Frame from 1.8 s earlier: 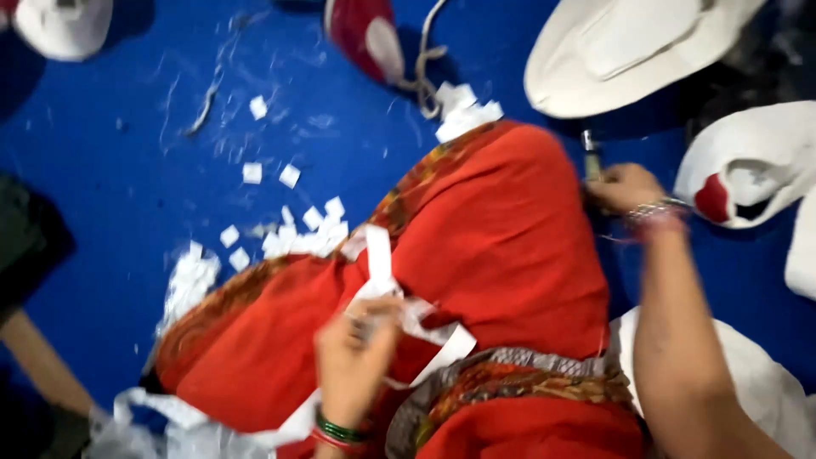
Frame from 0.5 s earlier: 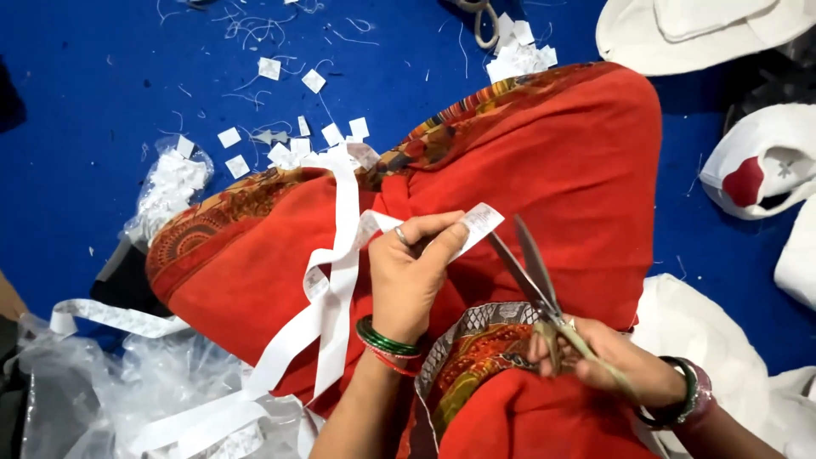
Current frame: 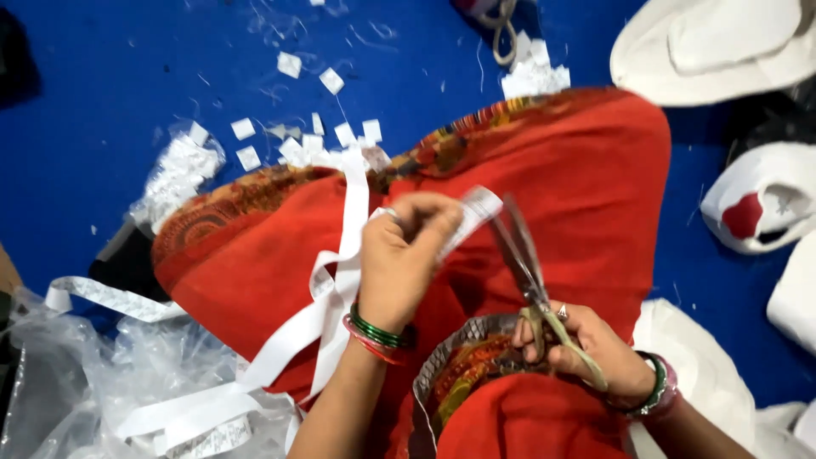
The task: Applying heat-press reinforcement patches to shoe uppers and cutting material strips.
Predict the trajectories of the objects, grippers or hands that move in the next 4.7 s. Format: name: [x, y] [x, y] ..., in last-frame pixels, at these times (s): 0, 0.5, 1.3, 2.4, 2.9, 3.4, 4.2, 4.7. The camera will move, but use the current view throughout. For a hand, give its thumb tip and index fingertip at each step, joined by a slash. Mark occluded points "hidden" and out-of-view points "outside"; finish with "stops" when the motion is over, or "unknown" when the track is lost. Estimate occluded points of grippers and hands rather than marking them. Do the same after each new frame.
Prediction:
large scissors with pale handles: [535, 296] [490, 139] [479, 123] [478, 129] [472, 117] [490, 94] [405, 116] [398, 110]
long white label strip: [347, 261] [341, 243] [351, 209] [281, 250] [301, 185] [254, 215] [276, 271] [280, 272]
small white square label: [331, 80] [331, 80] [256, 37] hidden hidden hidden hidden hidden
small white square label: [289, 64] [289, 64] [289, 64] outside hidden hidden hidden hidden
left hand: [446, 213]/[449, 210] [221, 37]/[226, 26] [269, 58]/[269, 50] [301, 9]/outside [359, 89]/[349, 91] [422, 116]/[431, 99] [342, 22]/[344, 25] [361, 53]/[359, 52]
right hand: [551, 361]/[522, 345] [491, 188]/[480, 196] [476, 161]/[467, 171] [474, 172]/[464, 178] [468, 160]/[460, 165] [466, 159]/[463, 147] [420, 125]/[403, 159] [403, 126]/[400, 153]

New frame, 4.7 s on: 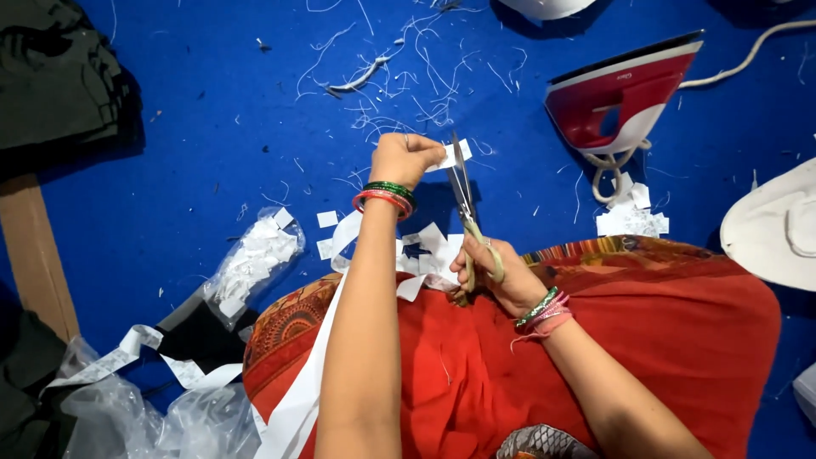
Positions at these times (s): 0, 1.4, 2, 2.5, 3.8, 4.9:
large scissors with pale handles: [468, 219] [457, 220] [457, 222] [520, 193] [507, 189] [489, 207]
long white label strip: [316, 357] [330, 348] [329, 353] [337, 356] [343, 360] [341, 363]
left hand: [441, 153]/[437, 150] [432, 162]/[429, 159] [428, 171]/[425, 165] [463, 209]/[464, 209] [463, 215]/[464, 214] [452, 194]/[454, 191]
right hand: [471, 238]/[461, 260] [461, 242]/[456, 262] [459, 248]/[460, 269] [491, 217]/[491, 221] [484, 220]/[481, 226] [480, 225]/[472, 239]

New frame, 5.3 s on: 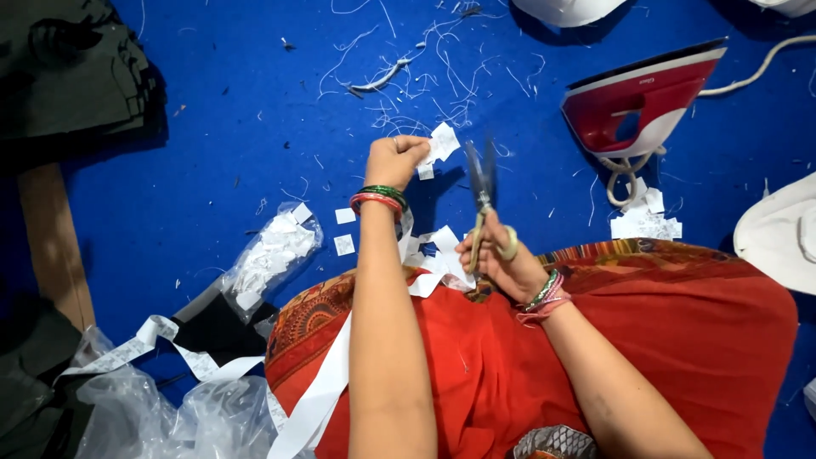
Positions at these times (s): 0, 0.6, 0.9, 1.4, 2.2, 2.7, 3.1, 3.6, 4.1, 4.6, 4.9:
large scissors with pale handles: [485, 207] [463, 214] [474, 207] [494, 200] [466, 212] [499, 199] [468, 208] [464, 209] [494, 197] [480, 212] [470, 213]
left hand: [430, 151]/[431, 145] [432, 157]/[430, 153] [447, 176]/[447, 173] [436, 153]/[438, 152] [426, 150]/[426, 148] [442, 167]/[446, 164] [432, 142]/[432, 144] [431, 148]/[430, 148] [453, 176]/[453, 171] [438, 141]/[438, 135] [437, 130]/[436, 125]
right hand: [500, 211]/[474, 238] [464, 238]/[461, 249] [465, 232]/[466, 244] [505, 207]/[481, 232] [464, 241]/[464, 251] [504, 206]/[484, 225] [480, 228]/[458, 253] [468, 234]/[462, 253] [485, 221]/[474, 233] [498, 221]/[473, 244] [483, 232]/[462, 256]

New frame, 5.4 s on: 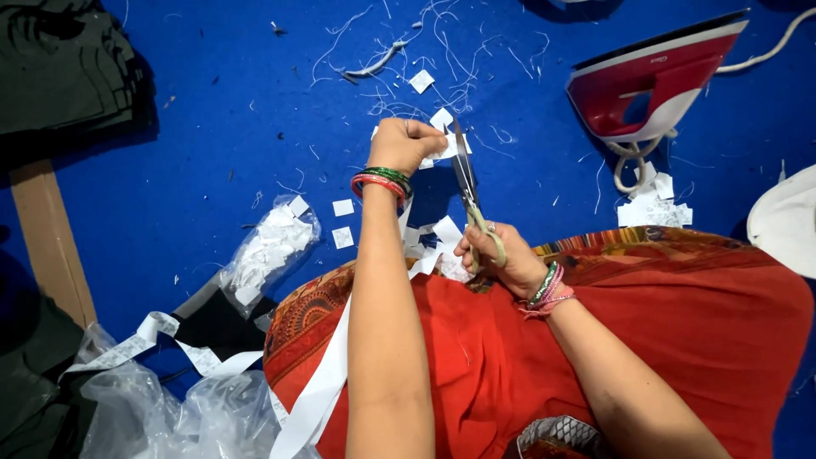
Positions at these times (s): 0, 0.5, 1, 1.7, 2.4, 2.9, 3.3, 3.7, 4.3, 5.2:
large scissors with pale handles: [469, 200] [483, 195] [487, 192] [460, 207] [494, 188] [467, 203] [471, 201] [511, 164] [521, 146] [456, 202]
long white label strip: [335, 351] [334, 351] [337, 350] [330, 356] [335, 354] [328, 352] [328, 353] [305, 366] [283, 265] [229, 313]
left hand: [442, 143]/[441, 139] [442, 153]/[440, 147] [430, 140]/[431, 140] [424, 148]/[421, 142] [425, 144]/[429, 144] [434, 142]/[430, 141] [433, 142]/[430, 139] [448, 207]/[444, 205] [50, 367]/[46, 338] [402, 130]/[402, 128]
right hand: [472, 227]/[465, 245] [473, 223]/[473, 231] [501, 201]/[480, 226] [464, 236]/[463, 251] [506, 198]/[483, 221] [471, 229]/[463, 248] [472, 235]/[472, 243] [488, 194]/[487, 195] [498, 182]/[501, 181] [473, 225]/[451, 244]

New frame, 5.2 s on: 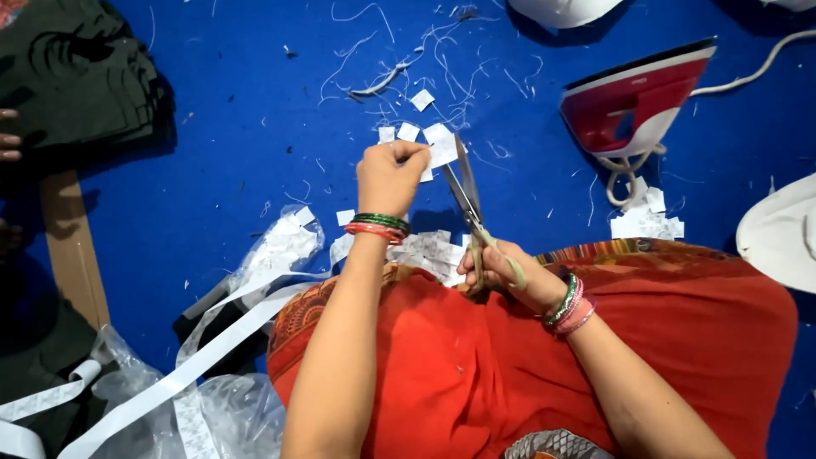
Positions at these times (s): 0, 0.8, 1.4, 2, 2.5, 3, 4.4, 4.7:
large scissors with pale handles: [473, 222] [500, 186] [465, 214] [480, 212] [501, 173] [492, 205] [541, 183] [499, 205]
long white label strip: [249, 324] [241, 330] [240, 324] [263, 306] [259, 314] [255, 322] [250, 331] [248, 328]
left hand: [424, 151]/[422, 149] [455, 206]/[456, 203] [428, 152]/[427, 149] [437, 165]/[427, 167] [469, 209]/[469, 208] [431, 156]/[427, 154] [484, 217]/[483, 213] [446, 163]/[444, 163]
right hand: [490, 245]/[467, 263] [484, 219]/[482, 228] [475, 239]/[460, 259] [474, 230]/[475, 246] [481, 187]/[482, 189] [502, 211]/[482, 237] [507, 216]/[511, 215] [510, 215]/[486, 244]

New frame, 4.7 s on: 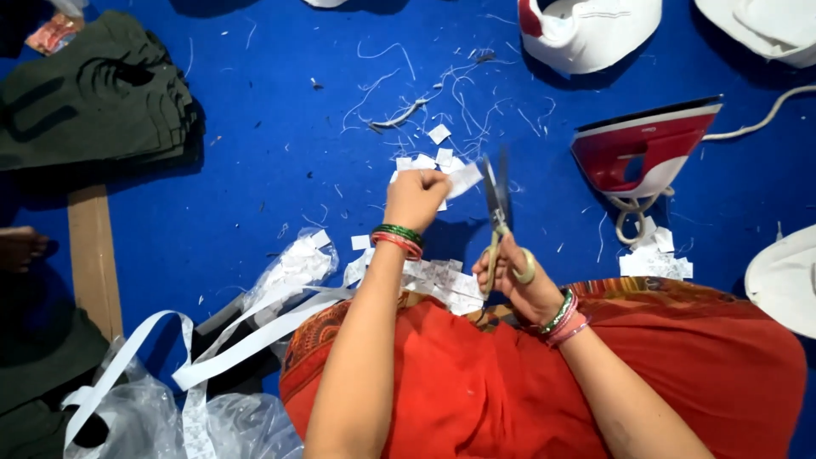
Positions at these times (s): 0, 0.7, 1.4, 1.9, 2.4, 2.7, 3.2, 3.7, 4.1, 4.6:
large scissors with pale handles: [500, 227] [473, 240] [491, 234] [470, 240] [522, 216] [504, 225] [475, 240] [475, 237] [480, 238] [405, 255]
long white label strip: [261, 337] [260, 342] [265, 343] [261, 344] [256, 347] [269, 342] [262, 338] [259, 336] [261, 342] [244, 349]
left hand: [450, 188]/[449, 187] [433, 192]/[433, 190] [444, 189]/[442, 189] [440, 187]/[440, 185] [476, 243]/[475, 241] [450, 194]/[451, 196] [438, 183]/[435, 187] [441, 184]/[438, 193] [399, 188]/[397, 185] [333, 217]/[302, 197]
right hand: [511, 237]/[488, 264] [479, 272]/[480, 287] [502, 246]/[481, 268] [479, 268]/[470, 286] [501, 241]/[501, 242] [514, 236]/[490, 259] [480, 267]/[472, 282] [475, 266]/[472, 278] [474, 267]/[480, 274] [432, 264]/[426, 252]

